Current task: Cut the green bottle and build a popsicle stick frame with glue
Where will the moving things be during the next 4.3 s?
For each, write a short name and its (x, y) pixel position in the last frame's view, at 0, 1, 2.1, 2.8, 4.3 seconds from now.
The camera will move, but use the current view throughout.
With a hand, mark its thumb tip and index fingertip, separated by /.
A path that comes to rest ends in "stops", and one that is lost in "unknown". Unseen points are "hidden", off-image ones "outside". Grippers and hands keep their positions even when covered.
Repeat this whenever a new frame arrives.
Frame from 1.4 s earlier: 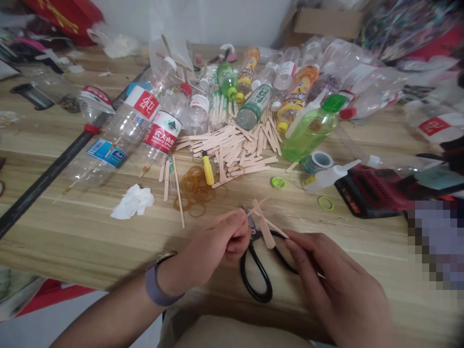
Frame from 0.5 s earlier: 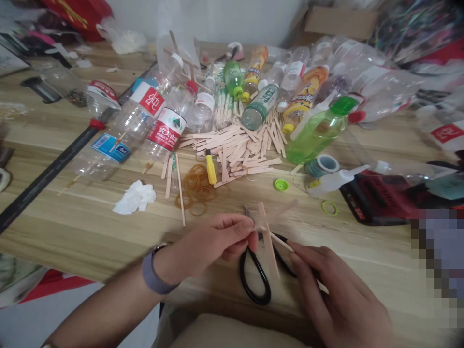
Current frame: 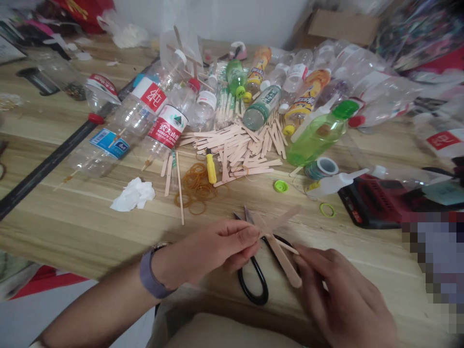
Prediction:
short popsicle stick with a hole: (274, 224) (286, 241) (313, 277) (319, 284) (231, 210)
long popsicle stick with a hole: (278, 249) (292, 265) (310, 292) (314, 299) (341, 275)
thin wooden skewer: (291, 249) hidden hidden hidden (334, 268)
left hand: (264, 227)/(243, 258) (279, 244)/(264, 283) (307, 279)/(279, 318) (322, 290)/(276, 313) (222, 213)/(224, 224)
right hand: (300, 263)/(290, 250) (297, 257)/(283, 262) (324, 287)/(304, 299) (334, 289)/(313, 301) (352, 275)/(334, 280)

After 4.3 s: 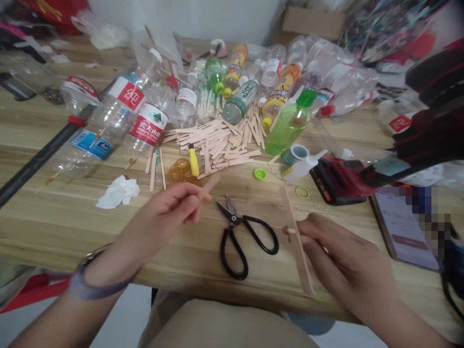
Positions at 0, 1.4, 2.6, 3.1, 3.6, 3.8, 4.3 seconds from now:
short popsicle stick with a hole: (204, 191) (218, 196) stops
long popsicle stick with a hole: (296, 237) (260, 231) (259, 235) (265, 233) (259, 227) stops
thin wooden skewer: (291, 232) (261, 233) (265, 243) (266, 242) (265, 239) stops
left hand: (197, 195)/(200, 205) (260, 227)/(268, 232) (265, 235)/(278, 237) (253, 242)/(270, 239) (262, 233)/(270, 257) (260, 235)/(269, 252) (264, 232)/(270, 259)
right hand: (304, 236)/(290, 241) (272, 237)/(259, 243) (270, 241)/(262, 253) (274, 243)/(262, 250) (275, 245)/(262, 237) (275, 242)/(262, 245) (275, 241)/(263, 241)

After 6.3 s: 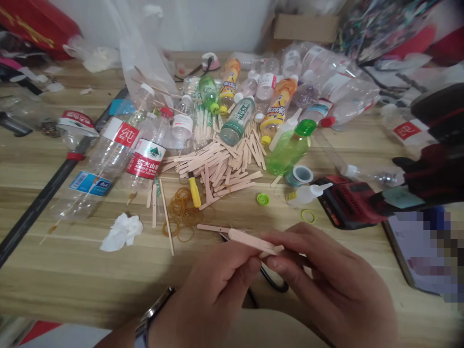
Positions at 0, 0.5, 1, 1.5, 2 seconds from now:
long popsicle stick with a hole: (260, 244) (261, 238) (241, 208) (249, 223) (253, 223)
thin wooden skewer: (264, 254) (265, 249) (236, 220) (240, 236) (246, 235)
left hand: (258, 256)/(283, 253) (261, 250)/(280, 258) (246, 225)/(248, 234) (247, 244)/(254, 250) (250, 239)/(249, 251)
right hand: (270, 256)/(262, 238) (268, 248)/(258, 243) (286, 228)/(288, 229) (259, 241)/(259, 248) (285, 237)/(283, 241)

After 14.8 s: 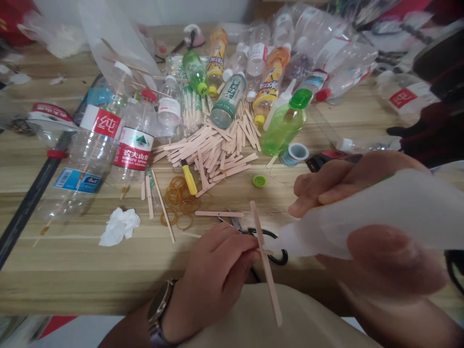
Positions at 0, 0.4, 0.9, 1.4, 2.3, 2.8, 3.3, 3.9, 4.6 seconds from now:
white glue bottle: hidden (370, 196) (371, 202) hidden hidden hidden hidden (339, 178) (373, 206)

